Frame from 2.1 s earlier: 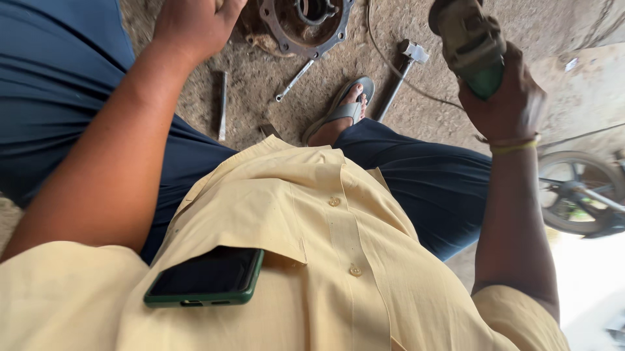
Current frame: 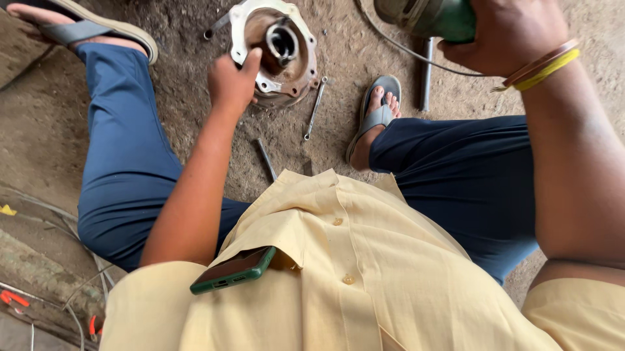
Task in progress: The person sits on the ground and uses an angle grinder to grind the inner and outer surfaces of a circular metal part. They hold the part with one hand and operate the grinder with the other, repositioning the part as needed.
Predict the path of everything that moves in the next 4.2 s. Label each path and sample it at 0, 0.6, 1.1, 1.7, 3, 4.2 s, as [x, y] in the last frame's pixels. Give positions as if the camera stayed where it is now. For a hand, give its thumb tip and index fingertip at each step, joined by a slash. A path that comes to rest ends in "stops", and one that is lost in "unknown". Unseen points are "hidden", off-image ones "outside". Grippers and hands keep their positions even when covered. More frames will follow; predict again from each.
green angle grinder: hidden [441, 7] [417, 18] [402, 22] [377, 33] [381, 35]
rusty circular metal housing: [275, 51] [276, 49] [307, 60] stops
left hand: [259, 52]/[253, 69] [245, 63]/[242, 96] [209, 98]/[226, 116] [177, 78]/[204, 95] [183, 70]/[211, 90] [199, 73]/[224, 91]

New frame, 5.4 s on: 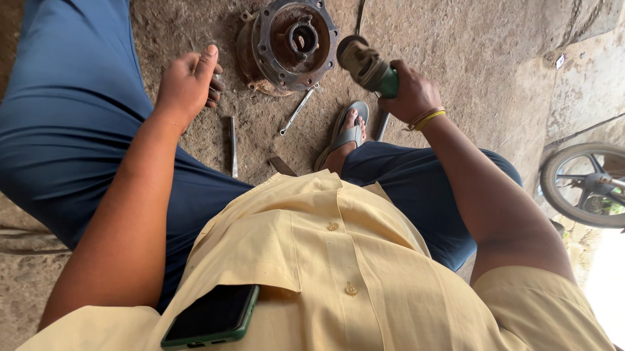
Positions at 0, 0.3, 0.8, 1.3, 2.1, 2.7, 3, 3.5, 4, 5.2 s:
green angle grinder: [373, 72] [366, 72] [367, 64] [367, 58] [367, 68] [367, 65] [368, 63] [357, 71] [359, 63] [351, 75]
left hand: [211, 49]/[216, 73] [214, 49]/[217, 73] [214, 50]/[215, 73] [212, 51]/[213, 72] [211, 48]/[211, 66] [209, 44]/[211, 62] [210, 46]/[212, 61] [210, 46]/[210, 53] [208, 46]/[210, 56] [204, 51]/[207, 65]
right hand: [382, 99]/[392, 66] [377, 99]/[384, 63] [376, 94]/[383, 59] [375, 89]/[382, 57] [380, 95]/[382, 61] [380, 95]/[384, 60] [380, 93]/[384, 57] [372, 97]/[376, 61] [371, 94]/[378, 60] [366, 100]/[371, 64]

